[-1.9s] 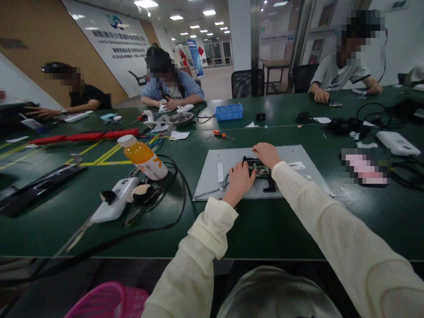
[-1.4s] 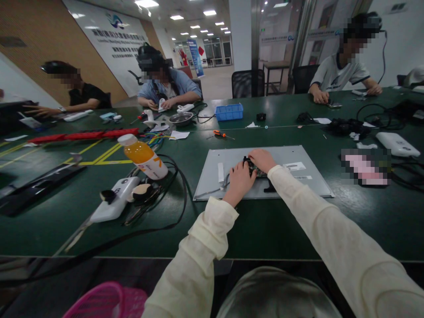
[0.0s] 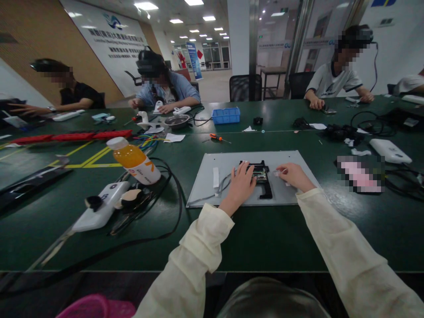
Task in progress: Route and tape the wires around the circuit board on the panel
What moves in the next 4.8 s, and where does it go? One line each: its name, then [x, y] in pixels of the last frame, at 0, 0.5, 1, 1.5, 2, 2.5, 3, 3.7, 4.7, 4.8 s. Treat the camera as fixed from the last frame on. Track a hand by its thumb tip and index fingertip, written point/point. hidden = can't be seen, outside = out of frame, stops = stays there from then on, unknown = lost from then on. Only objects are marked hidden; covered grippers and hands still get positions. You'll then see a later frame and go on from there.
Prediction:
short white tape strip: [278, 172] [273, 174] [270, 183] [270, 181] [267, 180] [267, 179] [267, 180] hidden hidden hidden
left hand: [254, 178]/[255, 168] [257, 179]/[262, 172] [257, 181]/[266, 174] [258, 185]/[269, 178] [257, 188]/[271, 180] [257, 188]/[269, 181] [257, 189]/[269, 181] [257, 189]/[267, 181] [213, 175]/[214, 165] [213, 175]/[215, 166]
right hand: [280, 174]/[277, 171] [276, 173]/[274, 174] [273, 183]/[273, 183] [271, 180]/[270, 180] [269, 179]/[269, 180] [268, 179]/[267, 179] [269, 180]/[267, 179] [270, 171]/[268, 171] [265, 176]/[258, 174] [265, 176]/[258, 174]

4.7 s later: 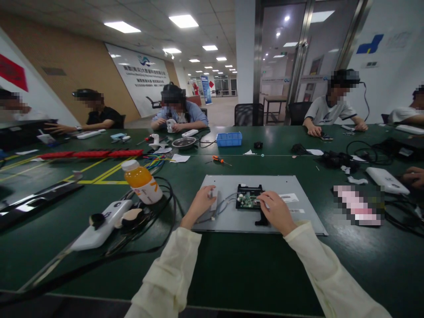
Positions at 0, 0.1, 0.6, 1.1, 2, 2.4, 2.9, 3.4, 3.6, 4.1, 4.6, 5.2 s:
long white tape strip: [215, 199] [215, 199] [216, 195] [223, 211] [222, 207] [224, 209] [225, 212] [226, 211] [224, 206] [228, 211] [227, 208] [220, 205]
short white tape strip: hidden hidden hidden [269, 206] [269, 206] [269, 206] [269, 206] [269, 206] [269, 206] [272, 201] [270, 201] [284, 198]
left hand: [215, 197]/[216, 188] [215, 197]/[218, 189] [210, 186]/[211, 186] [221, 201]/[222, 203] [219, 196]/[219, 191] [227, 211]/[226, 206] [225, 213]/[225, 204] [227, 212]/[225, 202] [227, 201]/[225, 198] [234, 218]/[233, 210] [225, 213]/[232, 211] [221, 207]/[224, 206]
right hand: [263, 202]/[256, 199] [263, 202]/[256, 199] [264, 200]/[256, 197] [232, 232]/[226, 212] [227, 241]/[223, 221] [227, 241]/[224, 222] [230, 248]/[225, 226] [233, 243]/[227, 225] [247, 218]/[241, 209] [273, 205]/[271, 200] [272, 206]/[272, 205] [289, 198]/[281, 195]

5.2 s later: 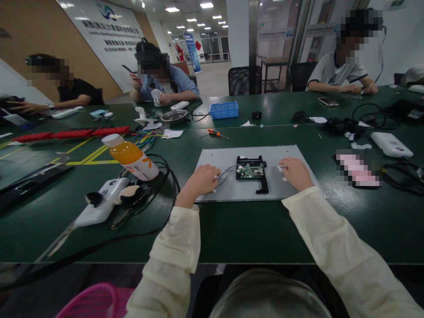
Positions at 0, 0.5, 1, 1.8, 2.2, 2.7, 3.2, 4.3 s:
long white tape strip: [216, 178] [212, 173] [209, 168] stops
left hand: [217, 179]/[219, 179] [222, 173]/[221, 177] [239, 157]/[242, 155] [242, 145]/[244, 148] [236, 149]/[238, 151] [228, 171]/[223, 165] [224, 165]/[220, 157] [241, 169]/[241, 156]
right hand: [286, 167]/[278, 165] [270, 168]/[265, 164] [255, 184]/[249, 176] [256, 182]/[248, 175] [256, 182]/[249, 176] [256, 182]/[249, 176] [256, 182]/[249, 176] [256, 163]/[252, 160]

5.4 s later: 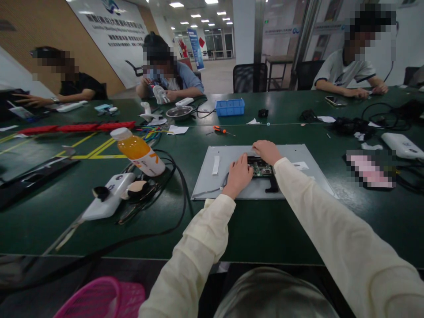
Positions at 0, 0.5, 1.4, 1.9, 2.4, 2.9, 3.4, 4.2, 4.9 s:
short white tape strip: [287, 164] [287, 164] [287, 164] [287, 164] [289, 165] [279, 165] [275, 168] hidden hidden
left hand: [250, 167]/[248, 153] [250, 167]/[248, 154] [249, 166]/[248, 152] [261, 170]/[265, 159] [263, 170]/[267, 160] [263, 171]/[268, 162] [271, 177]/[276, 170] [269, 179]/[276, 170] [212, 160]/[215, 152]
right hand: [254, 149]/[254, 149] [253, 156]/[253, 158] [278, 154]/[273, 153] [288, 164]/[287, 160] [290, 166]/[288, 160] [283, 164]/[283, 165] [277, 168]/[277, 168] [277, 170]/[276, 170] [268, 171]/[264, 170]

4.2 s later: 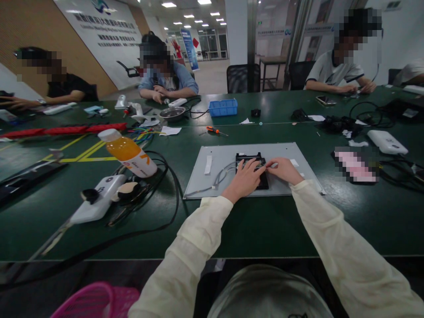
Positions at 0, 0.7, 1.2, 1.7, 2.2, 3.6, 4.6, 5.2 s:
long white tape strip: [208, 164] [208, 165] [209, 165] [219, 165] [222, 177] [223, 177] stops
left hand: [260, 178]/[266, 169] [204, 161]/[207, 152] [208, 160]/[212, 154] [210, 153]/[212, 152] [217, 166]/[220, 165] [221, 179]/[221, 172] [223, 179]/[220, 171] [226, 165]/[225, 164]
right hand: [267, 169]/[267, 169] [257, 170]/[254, 170] [252, 176]/[248, 175] [249, 177]/[240, 171] [233, 197]/[226, 181] [228, 203]/[223, 189] [229, 204]/[224, 192] [266, 164]/[262, 159]

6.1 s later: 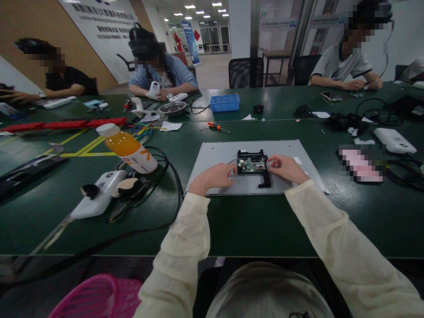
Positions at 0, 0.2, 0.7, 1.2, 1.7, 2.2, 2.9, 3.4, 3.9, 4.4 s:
long white tape strip: [231, 175] [230, 175] [224, 170] [219, 164] [214, 159] stops
short white tape strip: [268, 165] [269, 165] [283, 163] [281, 159] [281, 159] [281, 159] [281, 159] [281, 159] [281, 159] hidden
left hand: [230, 182]/[237, 176] [225, 179]/[234, 177] [220, 168]/[223, 170] [232, 161]/[235, 159] [245, 152]/[244, 154] [245, 148]/[243, 152] [244, 146]/[244, 149] [249, 143]/[247, 146] [246, 156]/[247, 149] [245, 165]/[247, 158]
right hand: [270, 169]/[268, 163] [271, 168]/[271, 164] [285, 160]/[285, 156] [255, 173]/[251, 166] [255, 175]/[249, 169] [255, 174]/[249, 167] [256, 173]/[249, 166] [255, 173]/[249, 166] [257, 167]/[251, 161] [258, 161]/[256, 161]

